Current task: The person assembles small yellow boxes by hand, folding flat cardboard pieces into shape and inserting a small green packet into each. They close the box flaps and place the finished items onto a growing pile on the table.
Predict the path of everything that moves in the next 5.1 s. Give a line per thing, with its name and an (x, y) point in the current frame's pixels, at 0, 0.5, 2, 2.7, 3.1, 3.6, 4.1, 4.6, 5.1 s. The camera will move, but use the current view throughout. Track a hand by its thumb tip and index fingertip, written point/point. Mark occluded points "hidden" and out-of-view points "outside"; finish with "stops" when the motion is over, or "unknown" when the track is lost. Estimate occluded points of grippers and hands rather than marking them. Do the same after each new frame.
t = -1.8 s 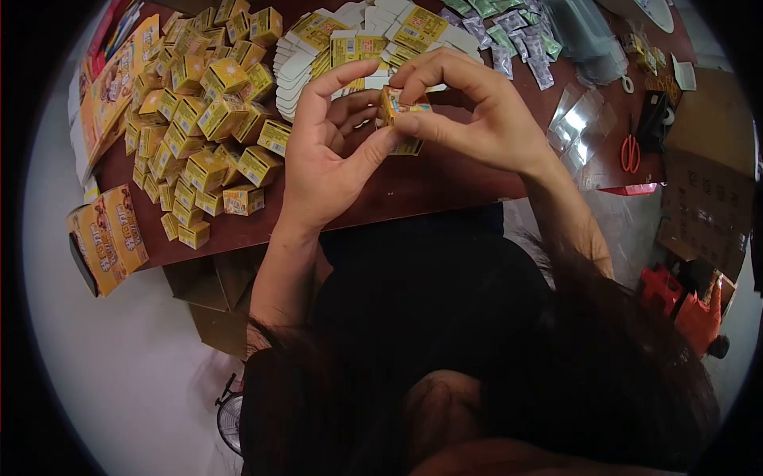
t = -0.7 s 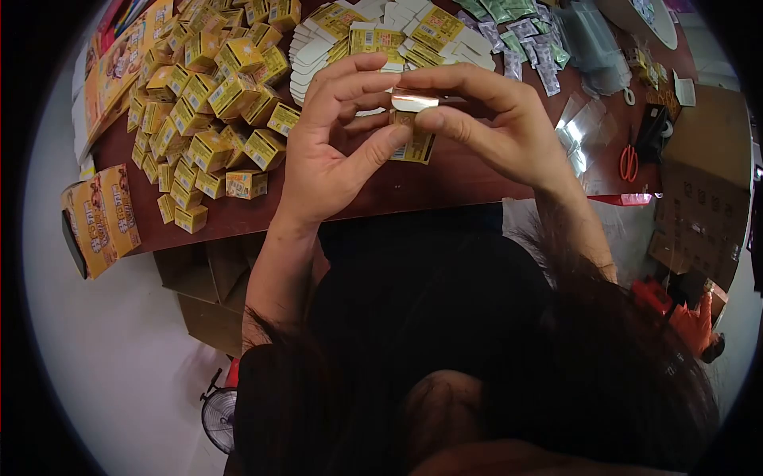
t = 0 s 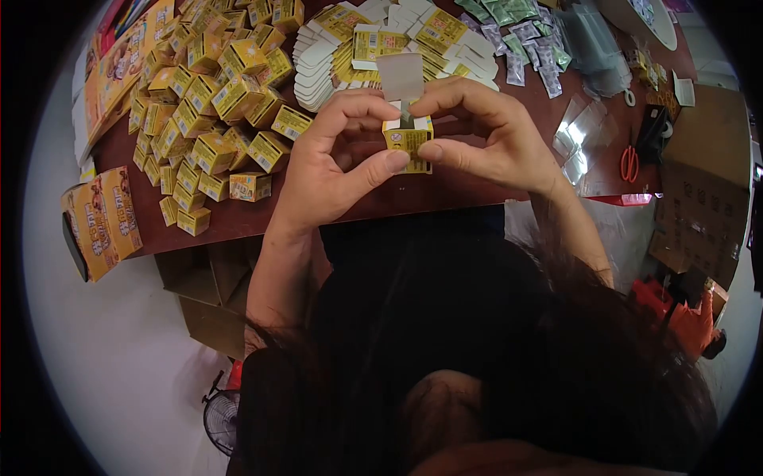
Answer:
small yellow cardboard box: (408, 143) (404, 135) (345, 177) (309, 181) (286, 171) stops
small yellow cardboard box: (379, 45) (379, 45) (379, 45) (379, 45) (369, 39) (384, 99) (416, 114) (423, 121) (419, 126)
left hand: (397, 150)/(391, 107) (396, 141)/(386, 98) (347, 208)/(323, 162) (314, 204)/(286, 167) (304, 170)/(272, 134) (345, 95)/(377, 59) (414, 142)/(404, 81) (424, 149)/(417, 102) (418, 146)/(394, 91)
right hand: (429, 168)/(410, 109) (429, 155)/(412, 88) (364, 203)/(335, 146) (338, 195)/(293, 120) (352, 70)/outside (398, 142)/(374, 36) (441, 177)/(430, 9) (444, 157)/(432, 100) (440, 140)/(435, 104)

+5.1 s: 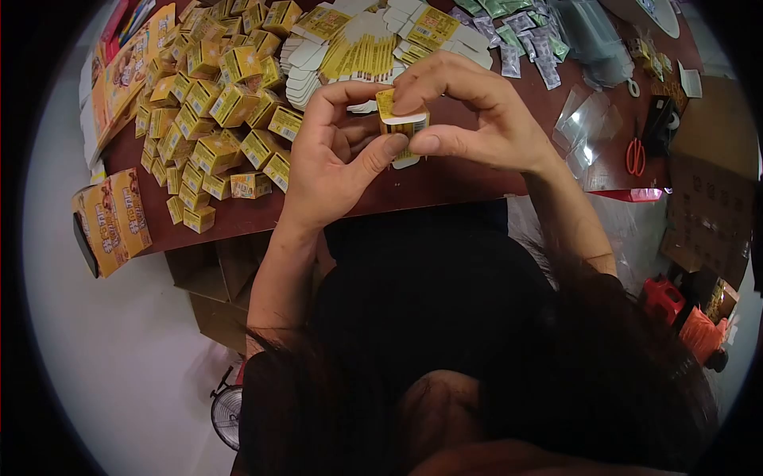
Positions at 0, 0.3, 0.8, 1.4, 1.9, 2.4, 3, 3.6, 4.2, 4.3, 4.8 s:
small yellow cardboard box: (403, 121) (402, 120) (422, 92) (416, 85) (423, 116) (419, 105) (419, 109) (402, 114) (339, 152) (329, 150) (310, 136)
small purple packet: hidden hidden hidden (505, 49) (418, 102) (416, 101) hidden hidden hidden hidden hidden
left hand: (398, 140)/(374, 88) (400, 135)/(371, 82) (405, 113)/(392, 82) (404, 108)/(387, 70) (432, 140)/(407, 92) (421, 139)/(380, 72) (420, 137)/(374, 73) (410, 139)/(377, 72) (369, 185)/(338, 125) (346, 175)/(323, 130) (325, 162)/(298, 119)
right hand: (418, 134)/(410, 97) (414, 111)/(406, 91) (476, 88)/(476, 47) (506, 57)/(512, 53) (439, 125)/(448, 106) (432, 144)/(423, 79) (434, 138)/(436, 101) (414, 96)/(407, 86) (386, 181)/(352, 118) (373, 190)/(337, 121) (406, 50)/outside

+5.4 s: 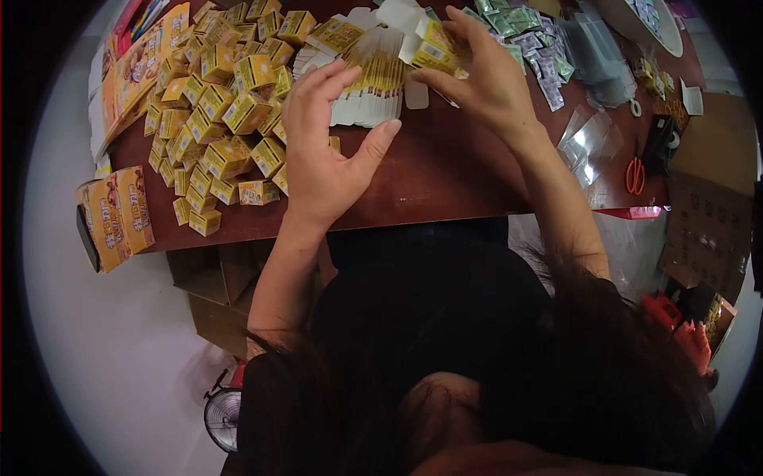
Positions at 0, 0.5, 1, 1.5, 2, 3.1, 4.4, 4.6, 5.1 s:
small yellow cardboard box: (435, 48) (438, 111) (440, 129) (420, 128) (420, 135) (415, 108) (444, 130) (443, 132) (434, 130)
small purple packet: hidden hidden hidden hidden hidden (545, 92) (444, 117) hidden hidden
left hand: (394, 127)/(361, 75) (438, 139)/(393, 63) (433, 162)/(414, 96) (426, 137)/(407, 94) (417, 135)/(390, 92) (419, 123)/(407, 74) (441, 153)/(436, 107) (444, 149)/(409, 91) (438, 149)/(405, 89)
right hand: (416, 72)/(445, 12) (430, 159)/(422, 60) (449, 180)/(436, 87) (446, 143)/(442, 115) (430, 114)/(426, 95) (540, 97)/(556, 80) (453, 150)/(458, 115) (458, 145)/(460, 112) (446, 137)/(446, 118)

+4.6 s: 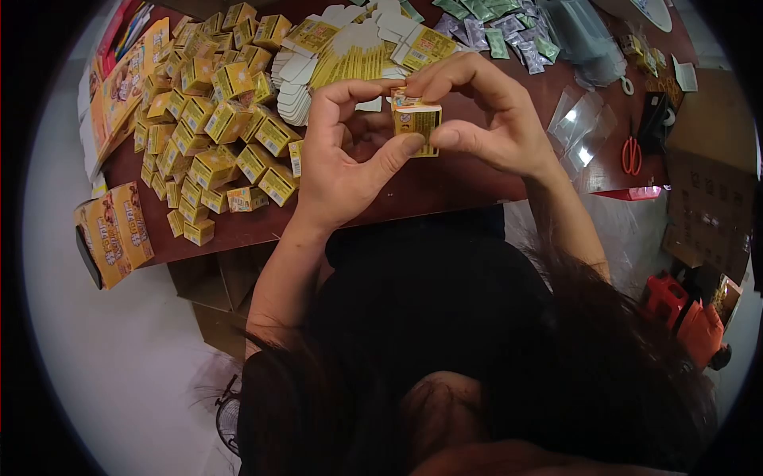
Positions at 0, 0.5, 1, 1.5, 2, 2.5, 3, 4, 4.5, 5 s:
small yellow cardboard box: (416, 124) (406, 122) (401, 127) (377, 142) (337, 148) (337, 148) (337, 148) (337, 148) (337, 148) hidden
small yellow cardboard box: (427, 48) (427, 48) (427, 48) (427, 48) (415, 53) (398, 66) (417, 70) (428, 116) (416, 118) (399, 118)
left hand: (418, 141)/(378, 85) (412, 141)/(372, 83) (404, 144)/(380, 93) (375, 177)/(365, 128) (338, 160)/(316, 110) (411, 115)/(352, 53) (423, 100)/(368, 51) (411, 126)/(411, 89) (404, 132)/(392, 86) (411, 132)/(395, 95)
right hand: (431, 136)/(431, 101) (418, 128)/(417, 109) (418, 132)/(408, 92) (411, 183)/(385, 102) (416, 78)/(428, 18) (398, 113)/(407, 21) (408, 107)/(427, 25) (435, 135)/(431, 84) (442, 109)/(448, 46) (429, 94)/(431, 68)

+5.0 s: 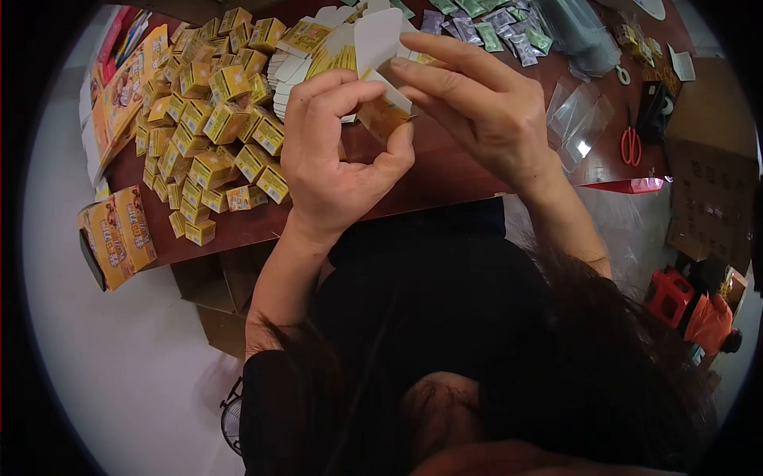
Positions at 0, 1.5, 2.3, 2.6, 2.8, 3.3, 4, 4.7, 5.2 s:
small yellow cardboard box: (385, 109) (413, 107) (429, 120) (432, 110) (436, 103) (390, 73) (399, 71) (413, 113) (385, 108)
small green packet: hidden hidden hidden hidden hidden (489, 27) (400, 81) hidden hidden
left hand: (399, 124)/(379, 86) (400, 121)/(372, 71) (407, 126)/(397, 81) (406, 125)/(397, 89) (416, 134)/(411, 84) (385, 115)/(362, 62) (406, 107)/(358, 50) (417, 134)/(373, 72) (391, 122)/(369, 84)
right hand: (415, 85)/(415, 59) (429, 116)/(422, 89) (437, 116)/(422, 98) (439, 118)/(437, 93) (447, 124)/(442, 102) (491, 39)/(499, 25) (423, 89)/(423, 20) (417, 112)/(411, 87) (404, 154)/(391, 87)

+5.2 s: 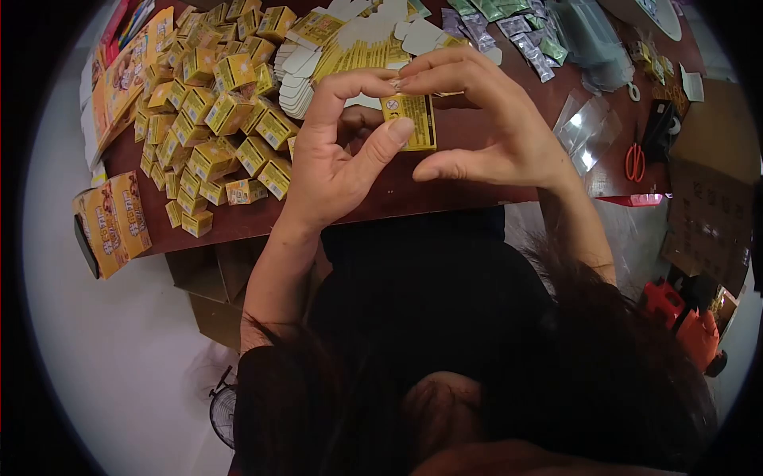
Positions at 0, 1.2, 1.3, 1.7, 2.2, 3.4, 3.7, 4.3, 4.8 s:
small yellow cardboard box: (409, 120) (312, 203) (252, 183) hidden hidden hidden hidden hidden hidden
small yellow cardboard box: hidden (443, 61) (444, 57) (345, 103) (403, 119) (411, 134) (408, 131) (406, 116) (409, 107)
left hand: (405, 129)/(386, 87) (310, 222)/(288, 189) (261, 199)/(222, 172) (350, 143)/(297, 80) (397, 138)/(377, 86) (406, 152)/(394, 103) (402, 140)/(366, 81) (409, 128)/(384, 76) (415, 124)/(405, 67)
right hand: (418, 165)/(411, 93) (446, 77)/(462, 42) (445, 67)/(462, 33) (364, 145)/(354, 86) (411, 155)/(388, 74) (426, 155)/(428, 102) (426, 142)/(421, 106) (434, 127)/(430, 106) (534, 70)/(548, 56)

